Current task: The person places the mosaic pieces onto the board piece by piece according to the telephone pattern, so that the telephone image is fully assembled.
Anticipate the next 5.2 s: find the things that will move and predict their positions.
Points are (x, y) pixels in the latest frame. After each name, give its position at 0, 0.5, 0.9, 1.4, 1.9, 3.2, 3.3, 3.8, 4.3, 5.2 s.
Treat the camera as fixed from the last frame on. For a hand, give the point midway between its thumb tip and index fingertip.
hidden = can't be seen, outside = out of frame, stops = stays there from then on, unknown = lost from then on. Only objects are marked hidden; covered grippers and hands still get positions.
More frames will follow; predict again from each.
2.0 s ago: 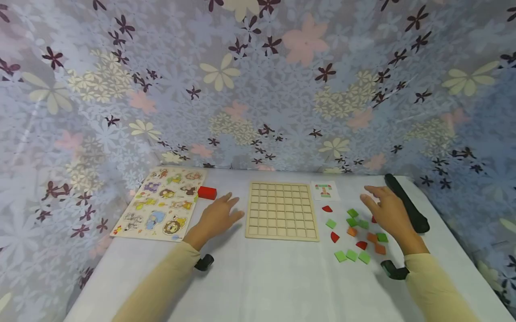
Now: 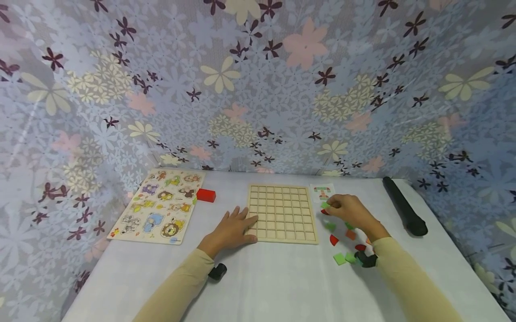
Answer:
green square tile: (326, 206) (269, 198) (264, 200) stops
red quarter-circle tile: (374, 222) (374, 222) (374, 222) (374, 222) hidden hidden hidden (370, 210) (357, 196) (300, 182)
right hand: (330, 206) (276, 198) (271, 201) (268, 201) (335, 181) (380, 223) (378, 222) (372, 211) (360, 193) (303, 181)

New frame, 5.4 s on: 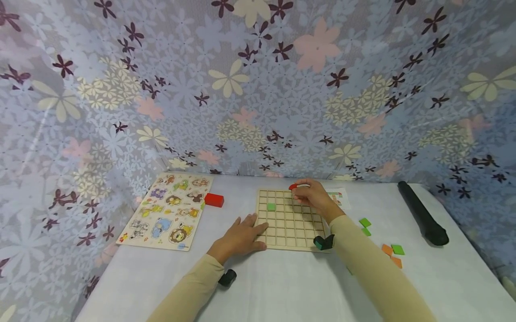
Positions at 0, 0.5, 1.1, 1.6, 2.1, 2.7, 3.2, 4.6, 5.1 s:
red quarter-circle tile: (293, 187) (275, 194) (272, 200) stops
green square tile: (365, 222) (365, 222) (365, 222) (365, 222) (365, 222) (365, 222) (365, 222) (304, 193) (281, 199)
right hand: (300, 186) (282, 192) (279, 198) (279, 197) (317, 188) (374, 211) (369, 220) (311, 192) (288, 199)

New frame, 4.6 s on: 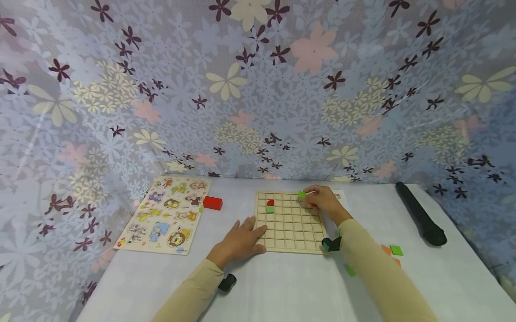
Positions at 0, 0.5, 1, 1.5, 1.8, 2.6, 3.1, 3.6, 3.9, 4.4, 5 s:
green square tile: (302, 195) (279, 201) stops
right hand: (309, 193) (287, 201) (285, 202) (309, 189) (356, 188) (380, 220) (374, 224) (372, 224) (371, 228) (367, 232) (366, 223)

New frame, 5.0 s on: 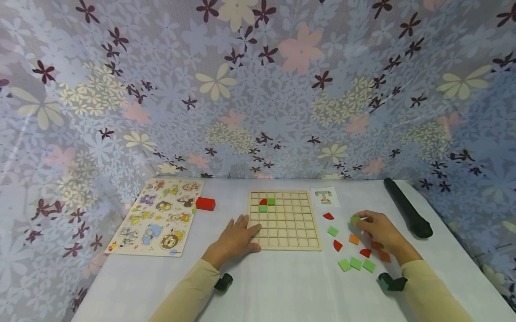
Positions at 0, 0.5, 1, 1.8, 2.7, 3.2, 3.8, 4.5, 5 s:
green square tile: (354, 220) (334, 203) (304, 195) (279, 201) stops
right hand: (357, 219) (339, 202) (311, 194) (287, 199) (297, 199) (357, 203) (393, 227) (390, 238) (388, 243)

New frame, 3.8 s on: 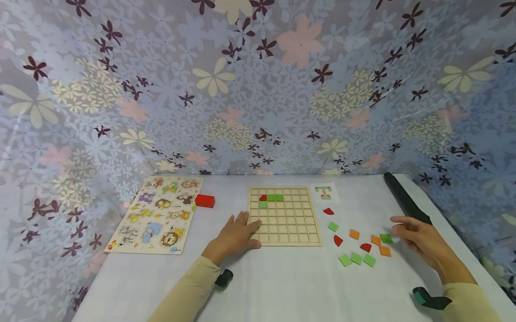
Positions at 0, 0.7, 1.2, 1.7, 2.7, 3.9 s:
green square tile: (386, 238) (386, 238) (387, 238) (389, 237) (321, 183) (287, 198)
right hand: (394, 222) (390, 233) (389, 238) (391, 231) (327, 182) (294, 197)

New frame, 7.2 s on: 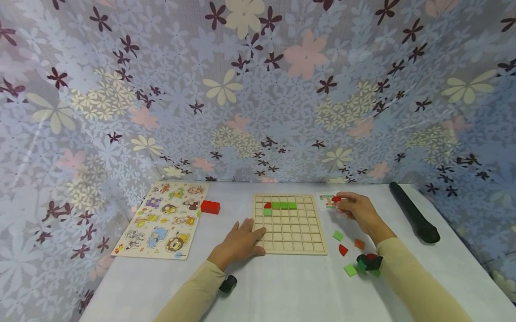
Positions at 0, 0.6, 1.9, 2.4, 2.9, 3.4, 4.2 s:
red quarter-circle tile: (336, 199) (330, 192) (301, 205) stops
right hand: (343, 197) (333, 190) (305, 205) (312, 195) (362, 209) (387, 244) (391, 262)

